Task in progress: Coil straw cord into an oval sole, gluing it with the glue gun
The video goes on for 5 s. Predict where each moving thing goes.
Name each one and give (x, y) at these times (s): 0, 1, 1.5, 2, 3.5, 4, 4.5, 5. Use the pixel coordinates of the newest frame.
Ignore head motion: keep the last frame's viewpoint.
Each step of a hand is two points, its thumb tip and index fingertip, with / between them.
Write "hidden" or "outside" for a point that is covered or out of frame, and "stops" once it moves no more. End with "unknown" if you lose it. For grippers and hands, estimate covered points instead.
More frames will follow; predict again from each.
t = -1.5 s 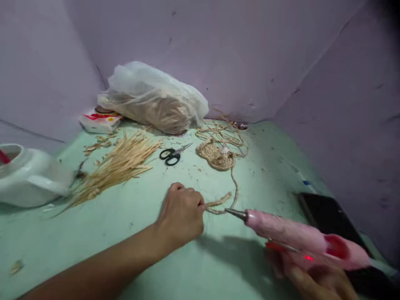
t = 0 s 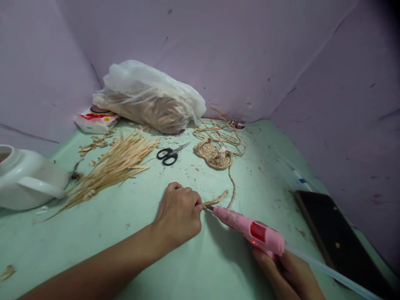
pink hot glue gun: (256, 232) (261, 232) (266, 228) (268, 226) (270, 217) (273, 214) (272, 213) (290, 194)
right hand: (251, 250)/(241, 229) (259, 251)/(267, 269) (265, 247)/(264, 256) (267, 249)/(265, 253) (268, 239)/(266, 239) (270, 233)/(268, 237) (271, 230)/(265, 219) (287, 204)/(280, 213)

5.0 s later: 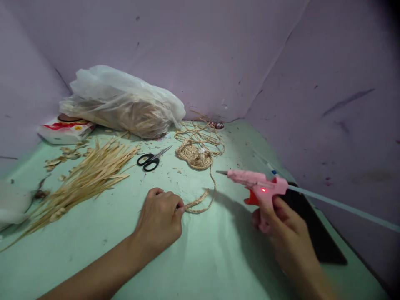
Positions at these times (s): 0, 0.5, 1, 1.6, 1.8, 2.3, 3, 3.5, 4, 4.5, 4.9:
pink hot glue gun: (260, 187) (245, 153) (247, 158) stops
braided straw cord: (197, 205) (194, 204) (192, 205) (189, 205) (189, 203) (189, 204) (191, 203) (190, 205) stops
left hand: (178, 207)/(182, 213) (174, 207)/(178, 214) (174, 207)/(177, 214) (170, 207)/(174, 213) (169, 206)/(173, 212) (168, 208)/(173, 212) (167, 209)/(175, 211) (170, 208)/(175, 212) (172, 206)/(175, 210) (182, 210)/(186, 202) (184, 210)/(187, 208)
right hand: (257, 197)/(253, 206) (243, 150)/(241, 152) (228, 173)/(227, 166) (212, 200)/(206, 189) (206, 205)/(207, 196) (204, 204)/(203, 205) (207, 197)/(200, 189) (206, 200)/(203, 201) stops

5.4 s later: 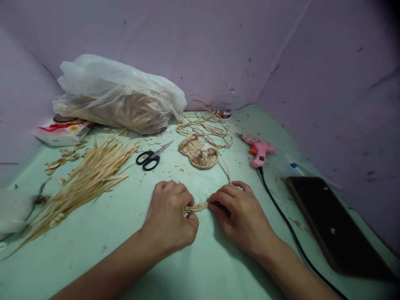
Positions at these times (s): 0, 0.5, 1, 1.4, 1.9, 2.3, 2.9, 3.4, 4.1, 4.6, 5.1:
braided straw cord: (198, 207) (200, 207) (193, 206) (195, 207) (204, 206) (205, 206) (206, 205) (204, 205) (202, 209) (187, 209) (195, 204)
left hand: (189, 212)/(192, 213) (190, 212)/(195, 209) (165, 208)/(178, 196) (177, 212)/(186, 208) (197, 209)/(200, 211) (196, 208)/(200, 211) (196, 207)/(201, 212) (192, 204)/(200, 208) (187, 205)/(198, 204) (187, 223)/(192, 230) (186, 224)/(192, 221)
right hand: (214, 203)/(208, 206) (214, 204)/(208, 207) (215, 205)/(208, 208) (213, 205)/(207, 207) (215, 207)/(210, 205) (219, 212)/(217, 217) (217, 204)/(209, 204) (216, 203)/(210, 207) (214, 211)/(210, 215) (205, 221)/(201, 226) (204, 228)/(195, 232)

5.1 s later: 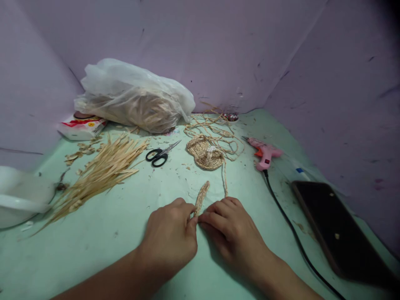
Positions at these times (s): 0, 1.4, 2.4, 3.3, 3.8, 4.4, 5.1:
braided straw cord: (201, 200) (205, 203) (202, 203) (201, 205) (192, 214) (189, 216) (189, 216)
left hand: (192, 218)/(196, 217) (186, 211)/(188, 214) (192, 208)/(191, 207) (184, 208)/(189, 210) (177, 219)/(185, 216) (179, 218)/(184, 218) (183, 215)/(182, 220)
right hand: (208, 222)/(200, 226) (220, 199)/(213, 195) (217, 199)/(210, 196) (213, 199)/(207, 199) (199, 209)/(194, 206) (195, 213)/(190, 215) (195, 212)/(192, 215)

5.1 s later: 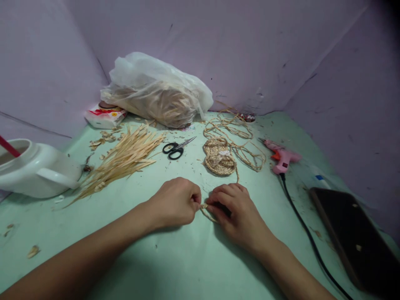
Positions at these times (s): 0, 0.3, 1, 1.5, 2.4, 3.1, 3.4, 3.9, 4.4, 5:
braided straw cord: (204, 208) (205, 207) (205, 207) (205, 206) (205, 206) (212, 205) (210, 205) (218, 201) (223, 206) (214, 207)
left hand: (198, 207)/(197, 211) (198, 210)/(195, 216) (196, 208)/(194, 214) (194, 208)/(195, 216) (201, 204)/(204, 208) (203, 206)/(201, 210) (205, 205)/(205, 209) (205, 190)/(211, 193) (217, 205)/(225, 211) (210, 209)/(211, 210)
right hand: (210, 205)/(207, 207) (213, 205)/(207, 208) (213, 205)/(208, 208) (213, 204)/(208, 206) (212, 205)/(209, 207) (224, 211)/(223, 207) (215, 208)/(213, 213) (223, 203)/(220, 200) (224, 207)/(223, 204) (218, 207)/(215, 209)

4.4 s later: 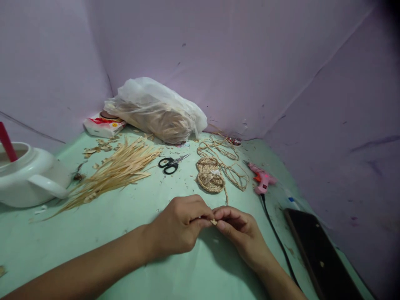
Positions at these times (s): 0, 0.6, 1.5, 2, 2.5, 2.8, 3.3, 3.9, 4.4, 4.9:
braided straw cord: (214, 222) (205, 223) (211, 221) (208, 220) (207, 221) stops
left hand: (210, 220)/(216, 226) (201, 225)/(202, 227) (190, 223)/(191, 225) (191, 223)/(192, 227) (189, 223)/(191, 227) (189, 224)/(190, 229) (204, 224)/(203, 224) (204, 224)/(205, 229) (204, 224)/(202, 229) (203, 223)/(203, 227)
right hand: (215, 223)/(214, 220) (209, 224)/(206, 226) (230, 225)/(225, 225) (224, 217)/(214, 213) (218, 220)/(212, 216) (214, 219)/(205, 223) (213, 221)/(206, 222) (217, 227)/(208, 227) (212, 227)/(210, 228) (213, 227)/(211, 228)

